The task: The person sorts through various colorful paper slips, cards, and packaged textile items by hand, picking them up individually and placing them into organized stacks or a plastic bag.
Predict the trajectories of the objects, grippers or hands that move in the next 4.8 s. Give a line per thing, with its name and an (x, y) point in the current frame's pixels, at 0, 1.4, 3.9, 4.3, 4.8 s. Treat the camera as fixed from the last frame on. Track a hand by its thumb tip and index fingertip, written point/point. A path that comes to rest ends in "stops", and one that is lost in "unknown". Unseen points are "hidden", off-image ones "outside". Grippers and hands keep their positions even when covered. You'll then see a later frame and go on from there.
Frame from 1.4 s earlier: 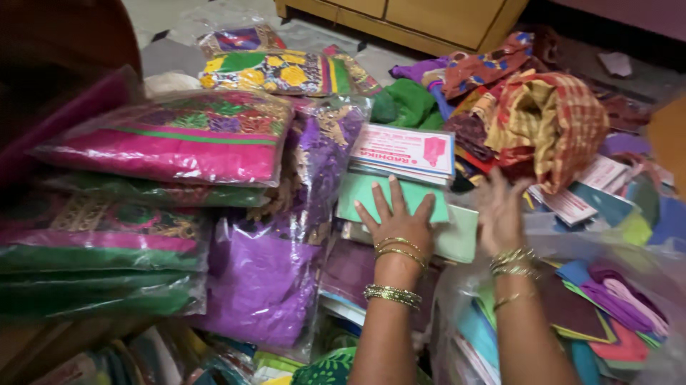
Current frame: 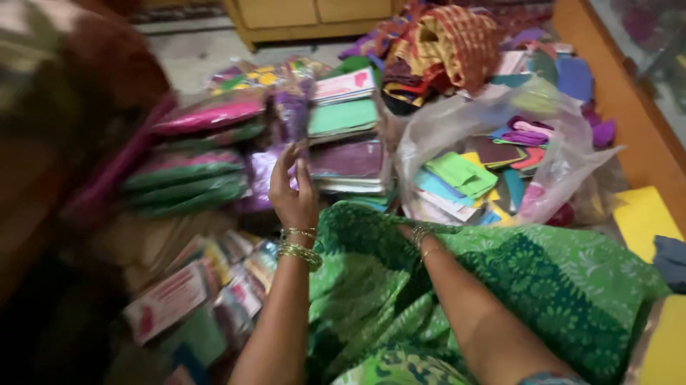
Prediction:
translucent plastic bag: (498, 155) (486, 191) (473, 191) (473, 191) (466, 192)
purple and pink cloth bundle: (528, 132) (528, 132) outside hidden hidden
left hand: (297, 159)/(285, 142) (452, 186)/(450, 184) unknown
right hand: (388, 231)/(392, 236) (422, 275)/(415, 266) outside (515, 279)/(517, 253) (563, 253)/(568, 252)

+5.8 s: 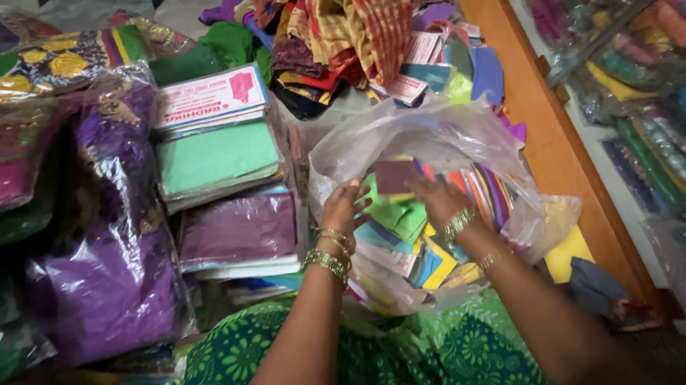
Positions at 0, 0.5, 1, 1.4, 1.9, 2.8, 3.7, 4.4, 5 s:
translucent plastic bag: (423, 203) (444, 208) stops
maroon fabric packet with yellow edge: (394, 178) (393, 250) (402, 257) (370, 238) (381, 253) (373, 241) (370, 262) (372, 257) (365, 254)
olive green fabric packet: hidden hidden hidden (403, 220) (393, 228) (373, 232) (369, 245) (373, 246) (362, 243)
royal blue fabric packet: (418, 168) (418, 186) (419, 203) (419, 216) (419, 216) (414, 242) (440, 232) (407, 250) (366, 238)
coral pink fabric packet: (429, 173) (476, 288) (476, 288) (476, 288) (476, 288) (476, 288) (476, 288) (476, 288) (437, 262)
left hand: (356, 183)/(361, 182) (364, 219)/(358, 210) (379, 259)/(371, 252) (353, 238)/(354, 234) (368, 231)/(396, 239) (355, 221)/(383, 222) (351, 239)/(386, 237) (349, 226)/(381, 220) (343, 228)/(379, 227)
right hand: (430, 208)/(409, 187) (418, 257)/(415, 243) (403, 253)/(415, 230) (408, 251)/(408, 234) (417, 252)/(409, 230) (416, 251)/(410, 228) (452, 243)/(453, 223) (428, 270)/(431, 232) (430, 253)/(452, 223)

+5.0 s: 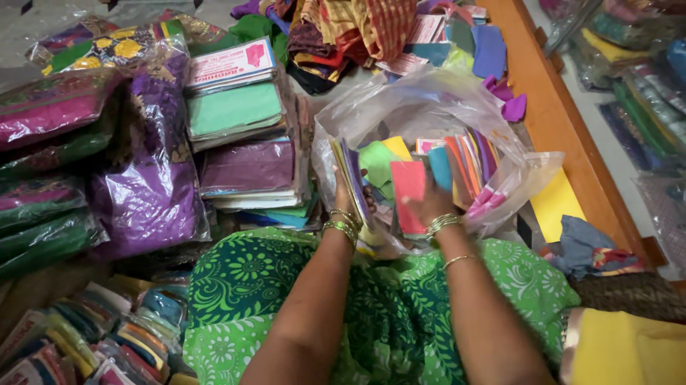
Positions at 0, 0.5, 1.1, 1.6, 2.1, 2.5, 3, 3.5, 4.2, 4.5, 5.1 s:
coral pink fabric packet: (408, 195) (414, 172) (362, 177) (367, 192) (363, 192) (361, 194) (351, 192) (354, 193) hidden hidden hidden
sage green fabric packet: hidden (410, 198) (410, 198) (408, 188) (421, 173) (366, 186) (357, 189) (359, 190) hidden hidden hidden
charcoal fabric packet: hidden hidden hidden hidden (417, 206) (417, 206) (414, 202) (414, 195) (364, 199) (367, 195) (370, 193)
grey-green fabric packet with yellow edge: hidden hidden hidden hidden hidden hidden hidden hidden (418, 202) (410, 206) (430, 192)
left hand: (332, 168)/(365, 173) (330, 170)/(365, 173) (336, 174)/(364, 168) (340, 169)/(363, 168) (337, 170)/(363, 167) (331, 170)/(362, 167) (323, 168)/(357, 167) (323, 169)/(353, 166) (332, 165)/(356, 160) (333, 164)/(349, 153) (331, 165)/(357, 159)
right hand: (408, 194)/(429, 170) (420, 188)/(422, 193) (375, 197)/(370, 187) (397, 203)/(408, 184) (420, 188)/(420, 184) (383, 193)/(379, 182) (405, 197)/(423, 182) (407, 209)/(419, 195) (373, 202)/(370, 179) (410, 182)/(408, 183) (431, 188)/(433, 178)

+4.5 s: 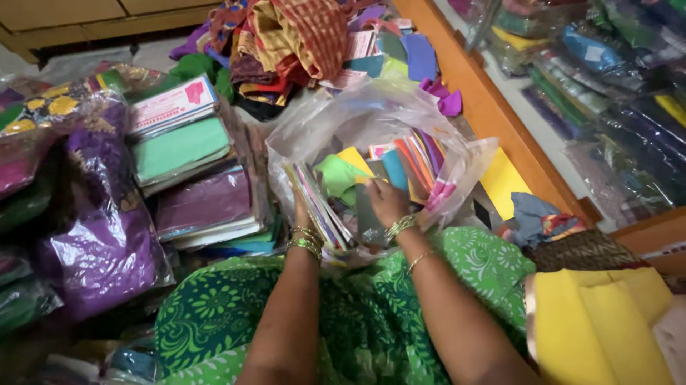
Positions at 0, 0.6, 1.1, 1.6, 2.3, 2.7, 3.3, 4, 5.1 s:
maroon fabric packet with yellow edge: (309, 209) (310, 206) (318, 205) (326, 178) (358, 192) (361, 191) (276, 173) (188, 162) hidden
grey-green fabric packet with yellow edge: (370, 209) (390, 193) (331, 182) (336, 161) (355, 169) (358, 173) (265, 153) (164, 142) (161, 129)
left hand: (292, 181)/(308, 169) (289, 183)/(315, 173) (294, 183)/(319, 172) (316, 167)/(321, 166) (342, 202)/(341, 180) (344, 199)/(340, 175) (250, 168)/(258, 139) (140, 161)/(116, 152) (144, 142)/(117, 141)
right hand: (366, 186)/(366, 188) (391, 189)/(392, 179) (343, 196)/(342, 177) (328, 208)/(350, 170) (356, 205)/(358, 188) (365, 203)/(365, 188) (336, 138)/(294, 150) (206, 135)/(210, 103) (198, 149)/(212, 109)

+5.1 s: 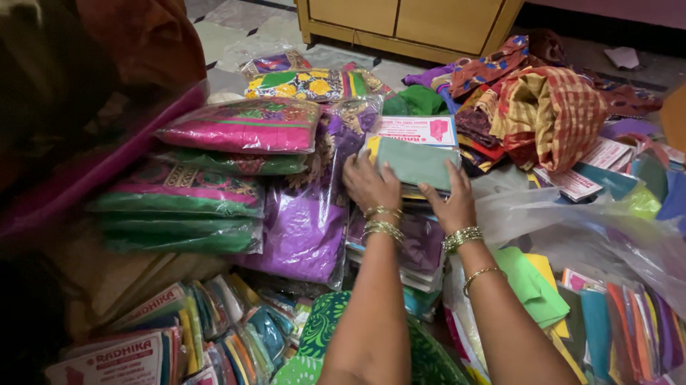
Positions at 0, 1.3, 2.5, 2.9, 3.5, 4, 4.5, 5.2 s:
grey-green fabric packet with yellow edge: (413, 163) (412, 172) (410, 173) (420, 176) (425, 182) (428, 184) (429, 186) (422, 171)
left hand: (387, 162)/(367, 151) (393, 195)/(380, 173) (396, 202)/(389, 179) (408, 204)/(401, 181) (415, 211)/(404, 190) (413, 207)/(406, 187) (416, 211)/(406, 188) (437, 224)/(435, 187)
right hand: (419, 187)/(450, 159) (423, 208)/(416, 179) (416, 218)/(409, 184) (427, 224)/(419, 187) (429, 228)/(420, 192) (432, 229)/(420, 192) (433, 230)/(421, 193) (448, 237)/(450, 189)

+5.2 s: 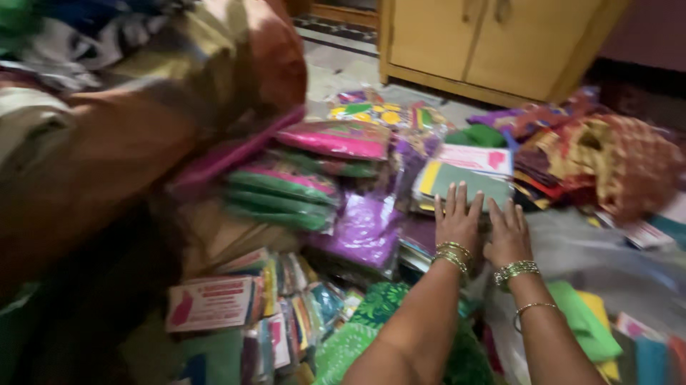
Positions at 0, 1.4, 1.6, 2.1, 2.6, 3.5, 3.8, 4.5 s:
lime green folded cloth: (582, 319) (569, 291) (572, 287) (570, 293) hidden hidden hidden hidden
light blue fabric packet with Radhika label: hidden (521, 290) (523, 287) (513, 282) (620, 333) (606, 356) (608, 332) (515, 290)
brown fabric packet: hidden hidden hidden hidden (581, 320) (572, 349) (552, 332) (566, 330)
left hand: (477, 227)/(479, 194) (503, 295)/(504, 270) (503, 288)/(492, 254) (494, 310)/(493, 291) (501, 312)/(499, 301) (531, 317)/(530, 311) (535, 307)/(534, 306) (519, 287)/(514, 282)
right hand: (487, 243)/(493, 200) (535, 308)/(545, 280) (554, 303)/(550, 283) (529, 307)/(525, 278) (634, 340)/(648, 326) (601, 356)/(616, 348) (628, 341)/(624, 329) (552, 353)/(573, 332)

